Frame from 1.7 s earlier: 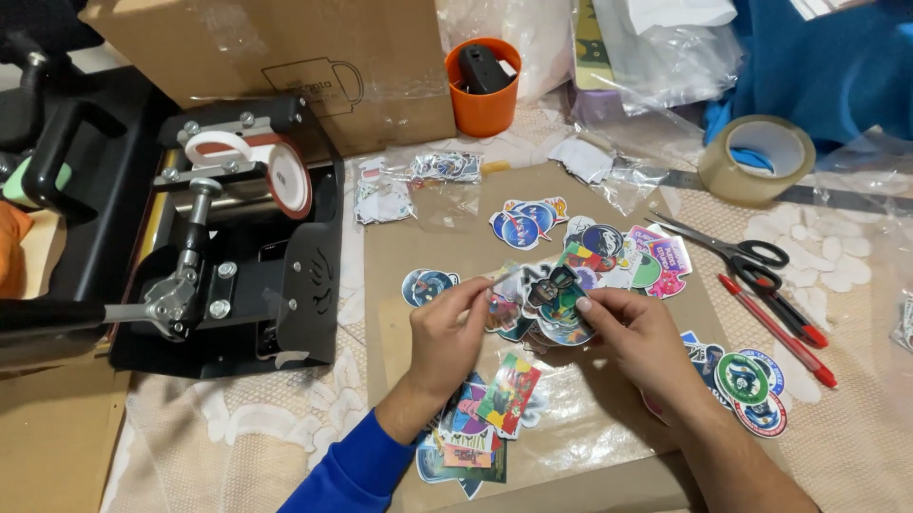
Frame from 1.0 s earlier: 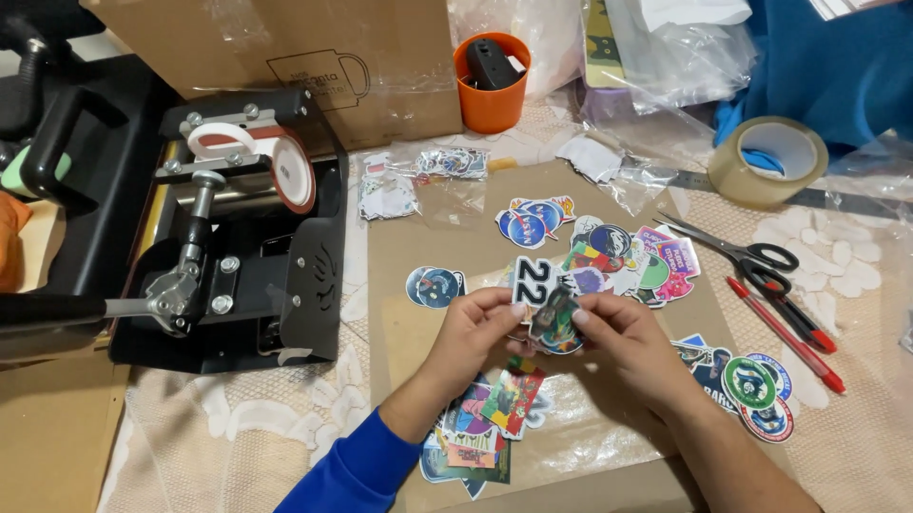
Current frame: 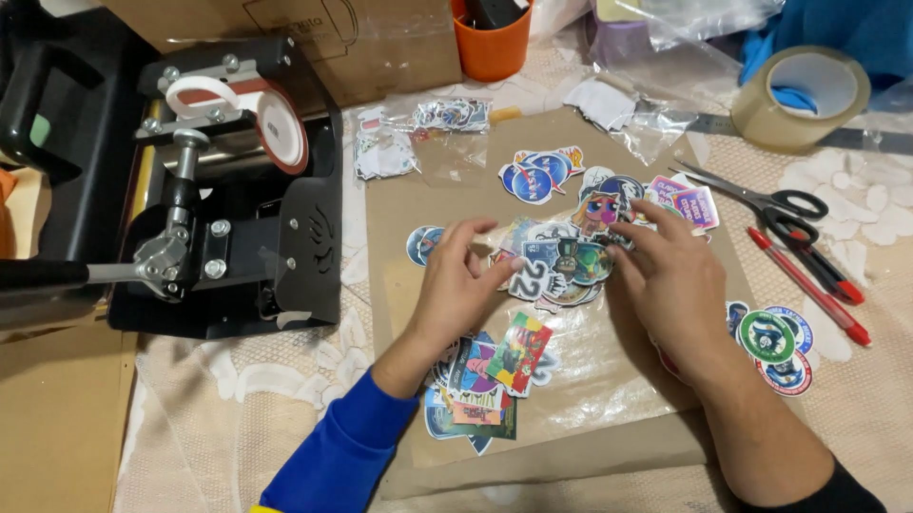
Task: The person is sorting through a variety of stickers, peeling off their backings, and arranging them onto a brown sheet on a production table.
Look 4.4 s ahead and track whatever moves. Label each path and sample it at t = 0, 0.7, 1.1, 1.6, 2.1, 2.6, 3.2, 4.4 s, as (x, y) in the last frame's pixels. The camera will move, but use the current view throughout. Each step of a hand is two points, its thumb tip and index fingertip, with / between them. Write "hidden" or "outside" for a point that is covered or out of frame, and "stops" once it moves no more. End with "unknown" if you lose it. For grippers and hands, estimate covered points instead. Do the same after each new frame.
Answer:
red, yellow and green sticker: (519, 351) (509, 369) (537, 320) (524, 334) (511, 305) (577, 248) (582, 238) (582, 238)
white number 22 sticker with crown: hidden hidden hidden hidden (543, 338) (572, 296) (597, 262) (597, 262)
pink face sticker with sunglasses: (476, 366) (476, 366) (476, 366) (476, 366) (476, 366) (476, 366) (470, 384) (687, 318)
left hand: (519, 264)/(492, 226) (475, 410)/(477, 342) (460, 377)/(471, 339) (507, 375)/(500, 337) (467, 329)/(472, 321) (471, 332)/(472, 308) (454, 404)/(461, 358) (454, 385)/(437, 371)
right hand: (613, 251)/(615, 231) (526, 386)/(502, 342) (555, 316)/(547, 296) (566, 351)/(546, 345) (580, 386)/(565, 368) (601, 266)/(590, 260) (502, 390)/(512, 382) (515, 397)/(515, 363)

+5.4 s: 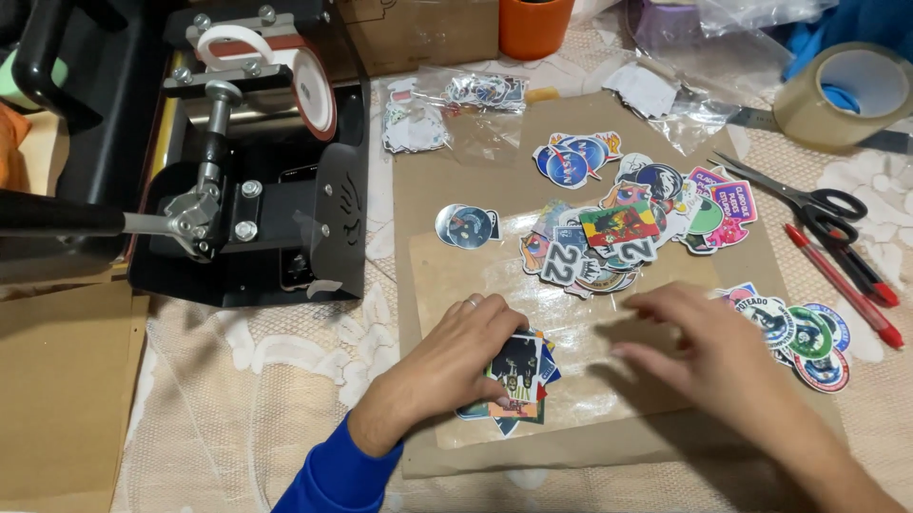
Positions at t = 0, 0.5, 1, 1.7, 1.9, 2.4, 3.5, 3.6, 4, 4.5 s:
black and white rectangular sticker: (515, 366) (527, 340) (541, 300) (569, 274) (565, 275) (563, 292) (672, 191) stops
dark blue square sticker: hidden hidden hidden hidden hidden hidden (560, 287) (562, 289) (652, 217) (662, 218)
lime green and orange sticker: hidden hidden hidden hidden hidden hidden (527, 293) (530, 292) (546, 295) (543, 290)
left hand: (502, 401)/(522, 331) (520, 330)/(505, 272) (519, 281)/(545, 287) (558, 320)/(562, 305) (551, 321)/(557, 305) (553, 315)/(558, 304) (535, 298)/(549, 298) (538, 301)/(552, 305) (532, 294)/(546, 294) (523, 291)/(546, 286)
right hand: (622, 354)/(622, 309) (548, 318)/(542, 309) (563, 304)/(555, 273) (566, 326)/(566, 294) (571, 327)/(567, 291) (569, 326)/(559, 284) (557, 322)/(563, 271) (559, 330)/(562, 275) (656, 263)/(638, 212) (553, 314)/(562, 261)

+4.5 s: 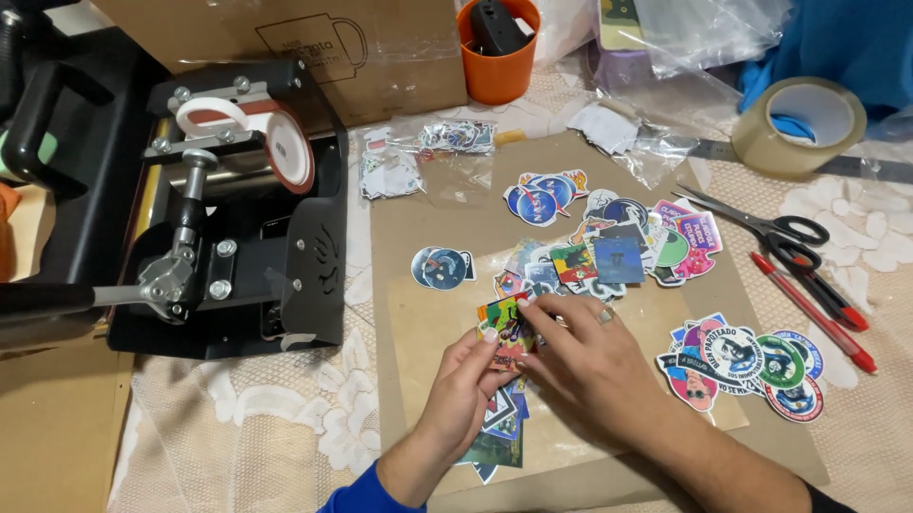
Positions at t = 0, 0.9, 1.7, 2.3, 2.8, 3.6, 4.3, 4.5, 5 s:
lime green and orange sticker: (509, 333) (528, 338) (627, 255) stops
red, yellow and green sticker: (496, 309) (517, 323) (498, 322) (518, 324) (535, 310) (571, 282) (586, 281) stops
sticker bunch with blue barcode label: hidden hidden (498, 407) (498, 407) (492, 403) (484, 398) (502, 362) (533, 320) (561, 335)
left hand: (494, 333)/(518, 325) (506, 339)/(532, 347) (475, 322)/(500, 312) (507, 344)/(532, 351) (522, 359)/(524, 331) (477, 430)/(490, 346) (503, 383)/(501, 314) (486, 344)/(483, 298) (500, 347)/(493, 299)
right hand: (520, 357)/(524, 305) (535, 352)/(537, 346) (625, 262)/(652, 214) (520, 361)/(534, 289) (541, 346)/(530, 301) (605, 300)/(571, 280) (506, 396)/(501, 368) (529, 342)/(519, 321) (556, 319)/(535, 306)

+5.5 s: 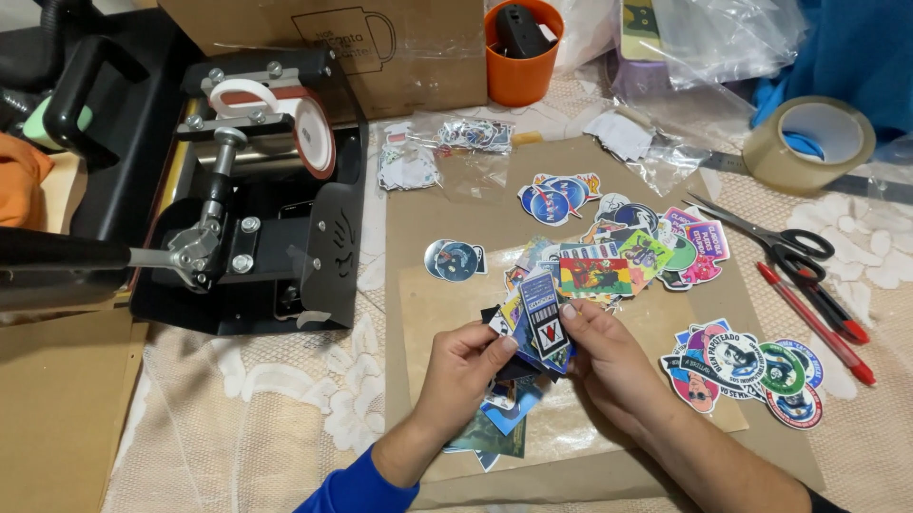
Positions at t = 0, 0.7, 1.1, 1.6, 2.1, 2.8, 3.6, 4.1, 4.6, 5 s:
sticker bunch with blue barcode label: (544, 318) (526, 337) (533, 336) (600, 273) (586, 284) (550, 321) (589, 282) (618, 257) stops
straw-hat cartoon character sticker: hidden hidden hidden (507, 370) (481, 364) (471, 413) (461, 396) (495, 323) (497, 356) (496, 346)
left hand: (516, 339)/(518, 355) (516, 333)/(515, 323) (521, 346)/(508, 303) (498, 394)/(500, 329) (484, 362)/(474, 333) (461, 440)/(456, 392) (477, 394)/(477, 386) (518, 339)/(509, 335) (517, 365)/(513, 350) (519, 355)/(520, 339)
right hand: (559, 308)/(536, 305) (541, 328)/(531, 331) (537, 337)/(520, 308) (613, 270)/(616, 245) (600, 278)/(598, 254) (564, 310)/(552, 294) (606, 279)/(592, 253) (595, 322)/(594, 272) (578, 334)/(576, 331) (577, 339)/(561, 339)

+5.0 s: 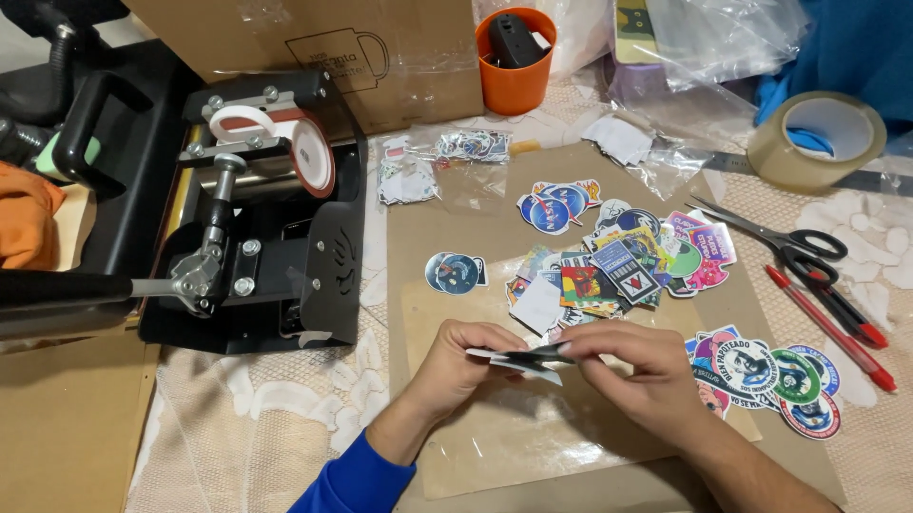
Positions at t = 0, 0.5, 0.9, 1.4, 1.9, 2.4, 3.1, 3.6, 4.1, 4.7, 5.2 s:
sticker bunch with blue barcode label: (625, 272) (625, 272) (625, 272) (625, 272) (625, 272) (625, 272) (625, 272) (625, 272) (625, 272) (625, 272) (669, 263)
straw-hat cartoon character sticker: (502, 359) (508, 354) (522, 345) (537, 331) (537, 331) (537, 331) (537, 331) (537, 331) (537, 331) (537, 331) (598, 302)
dark sticker with white lettering: (539, 355) (535, 349) (587, 297) (586, 294) (591, 310) (782, 395) (774, 390) stops
round dark blue sticker stack: (455, 272) (455, 272) (455, 272) (455, 272) (455, 272) (455, 272) (455, 272) (457, 279) (456, 282) (449, 302) (449, 302)
left hand: (525, 370)/(524, 354) (533, 367)/(540, 346) (536, 357)/(536, 351) (565, 299)/(563, 273) (567, 316)/(560, 305) (504, 342)/(500, 322) (477, 295)/(446, 240) (456, 301)/(421, 227) (453, 298)/(454, 250) (537, 388)/(502, 301) (633, 330)/(573, 259)
right hand: (582, 354)/(565, 354) (567, 364)/(547, 356) (590, 320)/(601, 302) (584, 317)/(594, 280) (602, 323)/(607, 278) (769, 362)/(781, 300) (642, 311)/(651, 240) (480, 308)/(472, 252) (474, 295)/(465, 256) (720, 258)/(743, 223) (658, 249)/(718, 200)

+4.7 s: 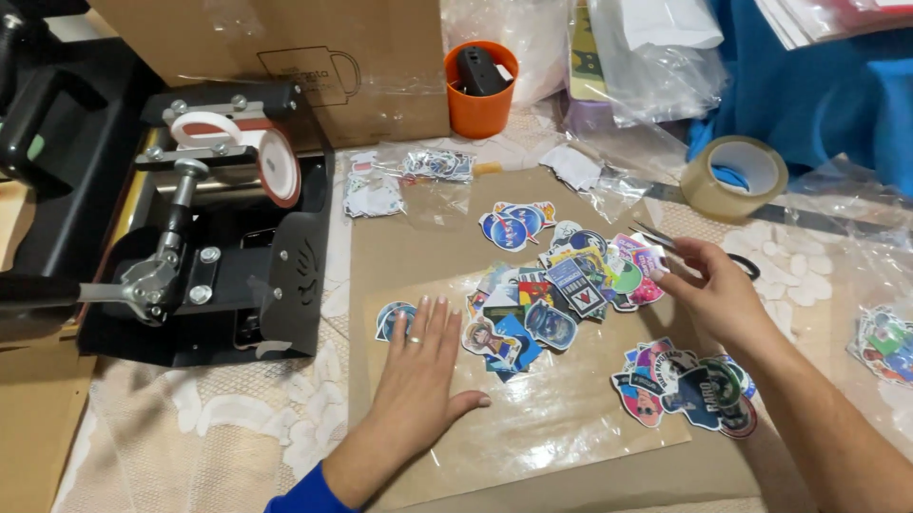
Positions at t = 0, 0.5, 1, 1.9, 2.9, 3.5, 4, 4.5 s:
black-handled scissors: (720, 259) (720, 259) (720, 259) (720, 259) (713, 254) (835, 317) stops
red pen: (749, 339) (749, 339) (749, 339) (749, 339) (749, 339) (749, 339) (763, 336) (803, 343)
sticker bunch with blue barcode label: (576, 288) (611, 279) (668, 297) (656, 292) (670, 299) (653, 293) (680, 293) (783, 263)
straw-hat cartoon character sticker: (491, 341) (548, 314) (607, 296) (612, 267) (601, 293) (595, 292) (659, 276) (732, 259)
left hand: (491, 398)/(459, 313) (579, 340)/(526, 273) (638, 330)/(593, 258) (555, 335)/(547, 271) (607, 310)/(551, 254) (556, 382)/(517, 305) (547, 388)/(521, 321) (545, 387)/(521, 321)
right hand: (653, 275)/(673, 244) (602, 266)/(653, 223) (631, 274)/(668, 233) (631, 269)/(636, 250) (710, 281)/(710, 245) (676, 305)/(656, 273) (578, 317)/(561, 278) (631, 278)/(623, 243)

